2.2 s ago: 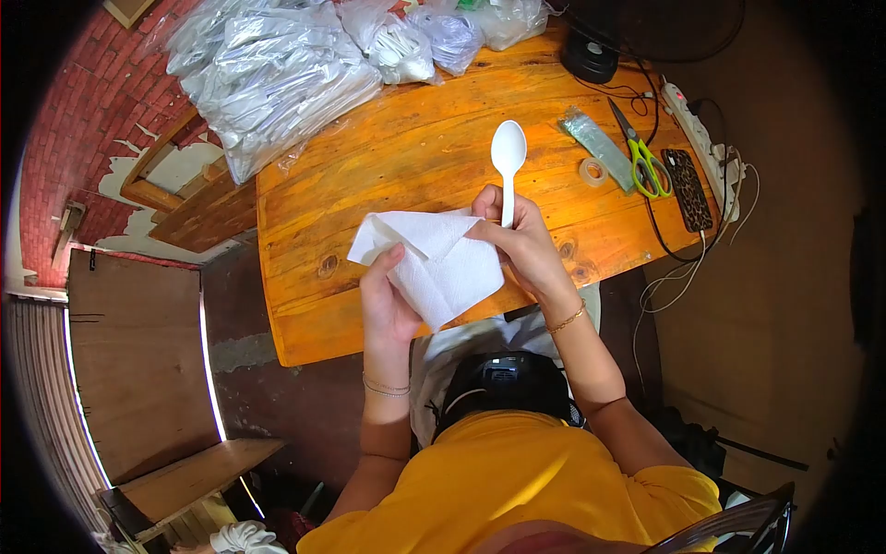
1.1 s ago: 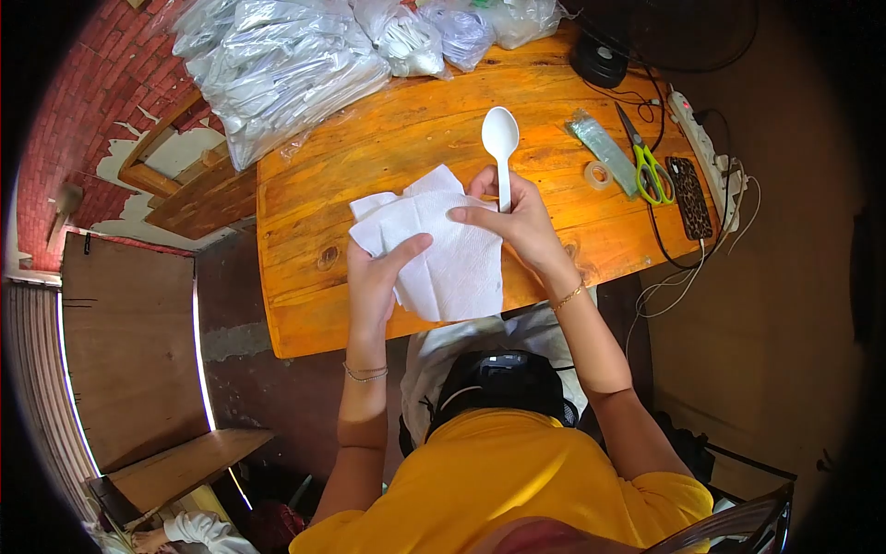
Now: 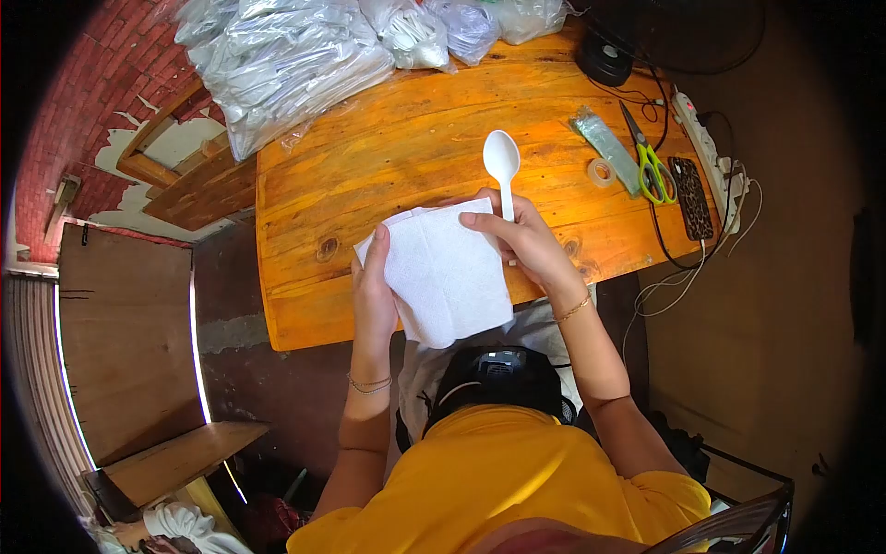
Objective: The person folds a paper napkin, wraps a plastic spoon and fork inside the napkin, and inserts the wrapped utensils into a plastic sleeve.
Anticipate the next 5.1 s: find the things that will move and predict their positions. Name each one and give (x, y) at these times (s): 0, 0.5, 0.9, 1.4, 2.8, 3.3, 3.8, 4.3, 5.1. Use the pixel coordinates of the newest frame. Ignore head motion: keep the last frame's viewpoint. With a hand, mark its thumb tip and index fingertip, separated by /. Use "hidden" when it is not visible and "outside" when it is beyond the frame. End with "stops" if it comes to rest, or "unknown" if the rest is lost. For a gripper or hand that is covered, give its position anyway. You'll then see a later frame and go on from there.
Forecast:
white paper napkin: (440, 270) (441, 208) (438, 209) (433, 206) (418, 217) (417, 221) (417, 226) (424, 216) (421, 218)
white plastic spoon: (505, 180) (512, 128) (510, 132) (475, 112) (445, 195) (450, 197) (459, 202) (459, 199) (460, 191)
left hand: (376, 226)/(392, 216) (379, 169)/(405, 158) (388, 178)/(397, 172) (411, 194)/(426, 180) (388, 223)/(401, 185) (395, 230)/(407, 188) (392, 240)/(408, 193) (397, 232)/(413, 186) (382, 238)/(406, 194)
right hand: (466, 221)/(473, 223) (464, 159)/(470, 169) (465, 165)/(467, 170) (436, 153)/(446, 144) (472, 216)/(468, 194) (472, 213)/(469, 212) (477, 221)/(465, 216) (477, 222)/(475, 215) (489, 214)/(481, 215)

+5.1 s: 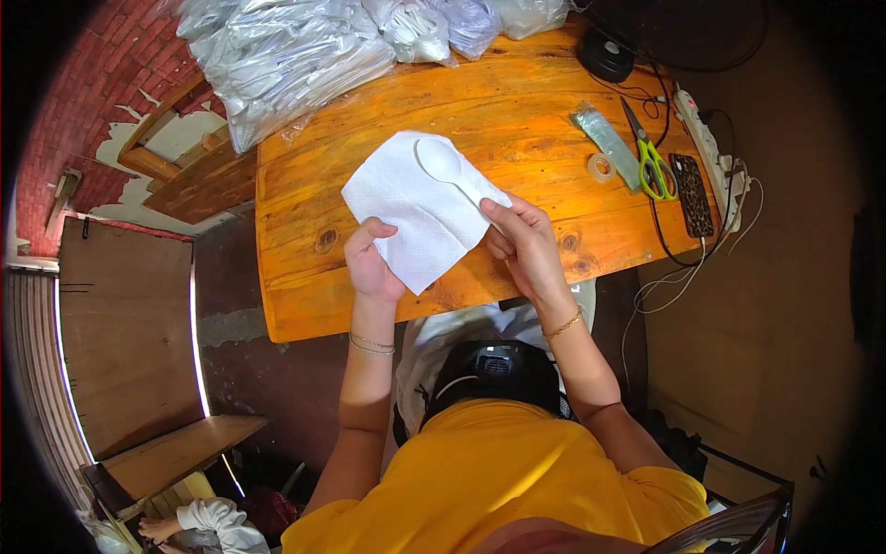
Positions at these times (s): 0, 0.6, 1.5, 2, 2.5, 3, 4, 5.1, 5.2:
white paper napkin: (419, 209) (424, 210) (424, 212) (421, 211) (419, 213) (421, 214) (430, 210) (442, 217) (437, 216)
white plastic spoon: (458, 183) (461, 178) (460, 179) (460, 179) (454, 186) (459, 181) (460, 213) (484, 175) (486, 175)
left hand: (380, 229)/(405, 185) (385, 234)/(405, 186) (382, 238)/(392, 166) (379, 245)/(390, 163) (366, 250)/(397, 187) (366, 250)/(396, 188) (443, 182)/(423, 160) (373, 195)/(410, 169) (361, 217)/(404, 167)
right hand: (487, 206)/(480, 207) (490, 203)/(484, 199) (485, 207)/(479, 200) (493, 203)/(488, 200) (481, 215)/(479, 209) (488, 210)/(483, 204) (500, 248)/(484, 224) (514, 211)/(503, 201) (513, 212)/(502, 202)

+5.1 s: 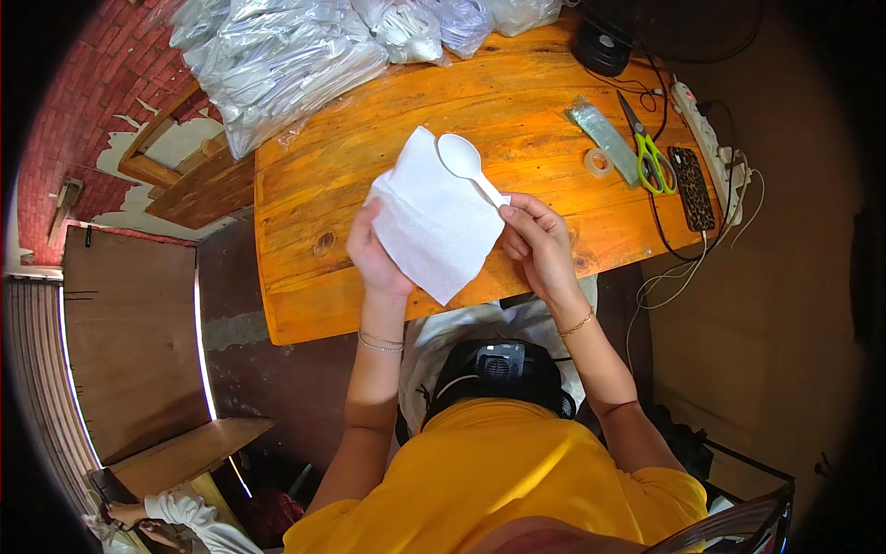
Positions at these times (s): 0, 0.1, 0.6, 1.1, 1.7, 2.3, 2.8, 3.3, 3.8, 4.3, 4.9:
white paper napkin: (435, 217) (429, 217) (431, 214) (432, 209) (404, 209) (401, 211) (409, 213) (407, 219) (414, 216) (418, 209) (431, 203)
white plastic spoon: (476, 175) (479, 174) (474, 180) (494, 163) (503, 157) (444, 197) (443, 194) (452, 208) hidden hidden hidden
left hand: (366, 198)/(403, 171) (354, 221)/(395, 169) (379, 215)/(409, 177) (378, 212)/(408, 180) (348, 222)/(377, 182) (341, 219)/(376, 174) (349, 227)/(377, 194) (358, 206)/(389, 157) (411, 190)/(408, 165) (419, 185)/(415, 156) (396, 197)/(412, 181)
right hand: (507, 210)/(496, 200) (507, 211)/(496, 201) (502, 213)/(491, 201) (525, 196)/(522, 193) (522, 196)/(515, 197) (469, 223)/(453, 221) (478, 223)/(469, 231) (489, 248)/(459, 212) (478, 237)/(475, 186) (492, 226)/(492, 192) (459, 216)/(461, 220)

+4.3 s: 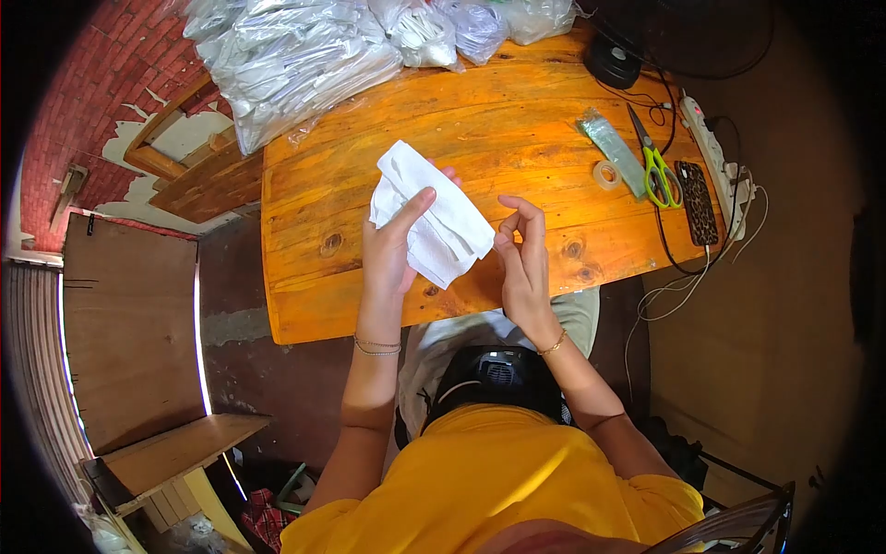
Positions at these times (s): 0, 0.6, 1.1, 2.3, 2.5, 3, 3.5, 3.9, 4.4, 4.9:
white paper napkin: (431, 215) (443, 209) (434, 198) (406, 187) stops
left hand: (434, 191)/(429, 161) (409, 202)/(425, 186) (448, 190)/(433, 170) (416, 182)/(402, 159) stops
right hand: (504, 234)/(505, 201) (471, 223)/(472, 227) (470, 215)/(471, 217) (468, 16)/(474, 7) (464, 19)/(470, 10) (467, 7)/(475, 5) (475, 19)/(475, 20) (466, 37)/(479, 23) (470, 16)/(473, 16) outside

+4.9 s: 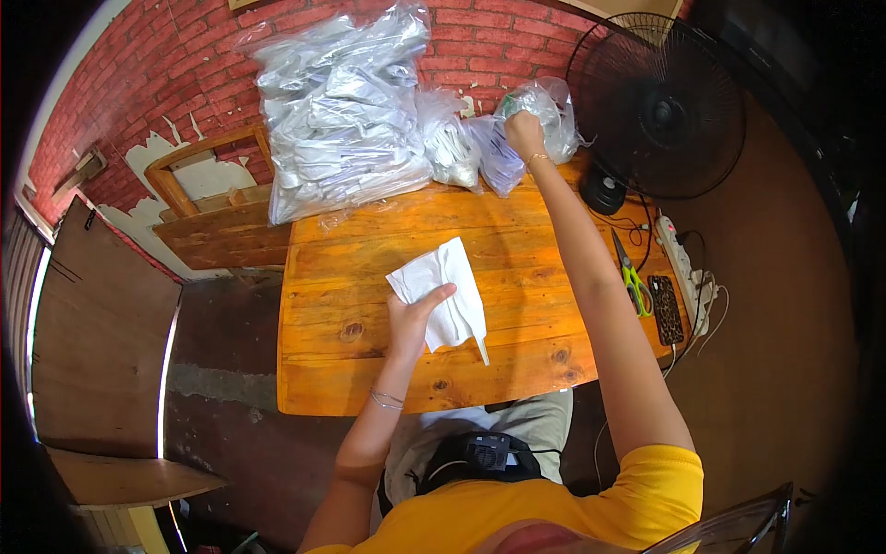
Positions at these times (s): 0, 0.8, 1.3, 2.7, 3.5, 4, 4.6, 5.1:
white paper napkin: (440, 294) (444, 288) (457, 297) (462, 311) (475, 313) (470, 317) (466, 321) (482, 305)
white plastic fork: hidden (518, 260) (495, 297) (489, 310) (504, 307) (497, 311) hidden hidden
left hand: (452, 289)/(441, 269) (454, 283)/(442, 264) (474, 291)/(462, 271) (479, 297)/(469, 279) (471, 304)/(471, 285) (462, 301)/(475, 285) unknown
right hand: (508, 124)/(513, 125) (538, 299)/(530, 297) (516, 339)/(513, 331) (506, 345)/(507, 326) (519, 335)/(521, 317) (518, 338)/(516, 316) (503, 348)/(507, 324) (516, 337)/(510, 330)

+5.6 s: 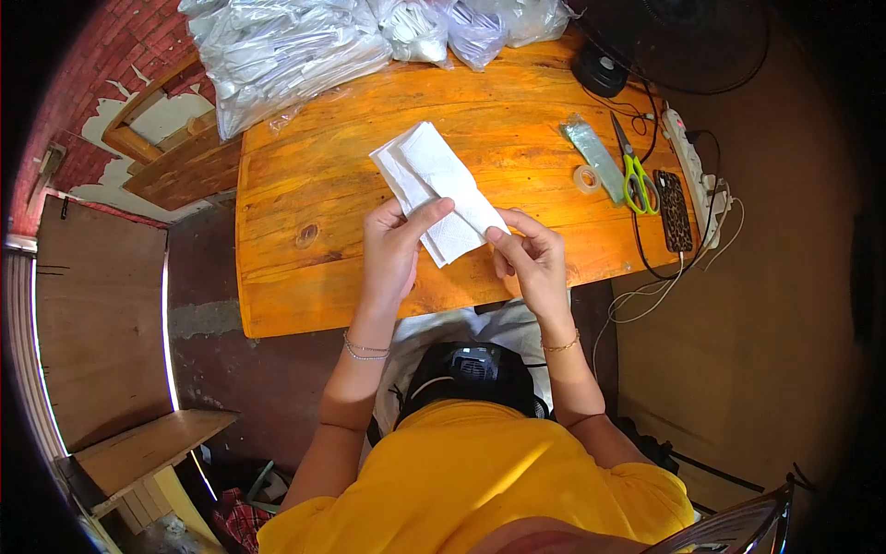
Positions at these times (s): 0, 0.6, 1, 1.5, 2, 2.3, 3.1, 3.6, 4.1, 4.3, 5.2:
white paper napkin: (438, 191) (437, 192) (430, 197) (420, 193) (433, 190) (431, 189) (444, 185) (424, 195) (386, 207) (392, 205) (385, 209)
left hand: (443, 203)/(448, 190) (434, 206)/(447, 199) (420, 199)/(439, 194) (442, 213)/(443, 184) (451, 220)/(457, 200) (451, 224)/(456, 211) (463, 219)/(468, 198) (443, 227)/(447, 206) (404, 243)/(408, 220) (414, 242)/(417, 220) (407, 246)/(413, 227)
right hand: (490, 232)/(484, 220) (493, 230)/(493, 206) (491, 235)/(486, 204) (484, 241)/(472, 215) (488, 240)/(484, 225) (486, 242)/(485, 222) (498, 246)/(492, 221) (501, 263)/(501, 233) (623, 200)/(626, 183) (628, 186)/(625, 170) (552, 135)/(561, 143)

